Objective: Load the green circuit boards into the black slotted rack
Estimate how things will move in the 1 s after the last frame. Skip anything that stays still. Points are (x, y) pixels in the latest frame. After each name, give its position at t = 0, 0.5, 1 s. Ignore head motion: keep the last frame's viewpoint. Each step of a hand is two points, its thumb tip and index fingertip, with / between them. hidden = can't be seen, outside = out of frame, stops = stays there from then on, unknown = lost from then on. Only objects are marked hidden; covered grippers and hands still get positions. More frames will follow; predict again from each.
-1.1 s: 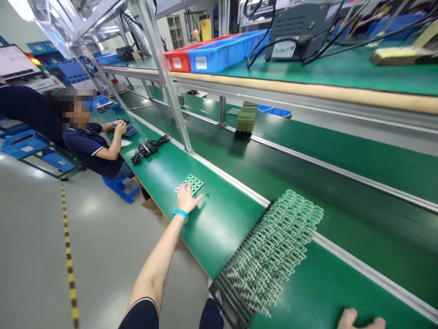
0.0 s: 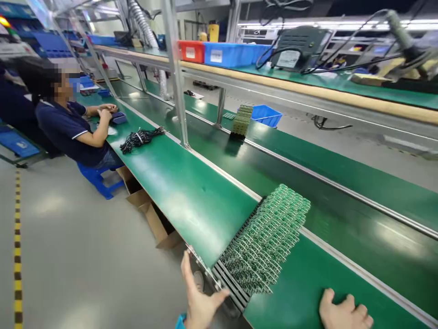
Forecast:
green circuit board: (204, 267) (180, 286) (238, 288)
left hand: (218, 277)/(182, 248) (207, 303)/(163, 278) (257, 309)/(214, 263)

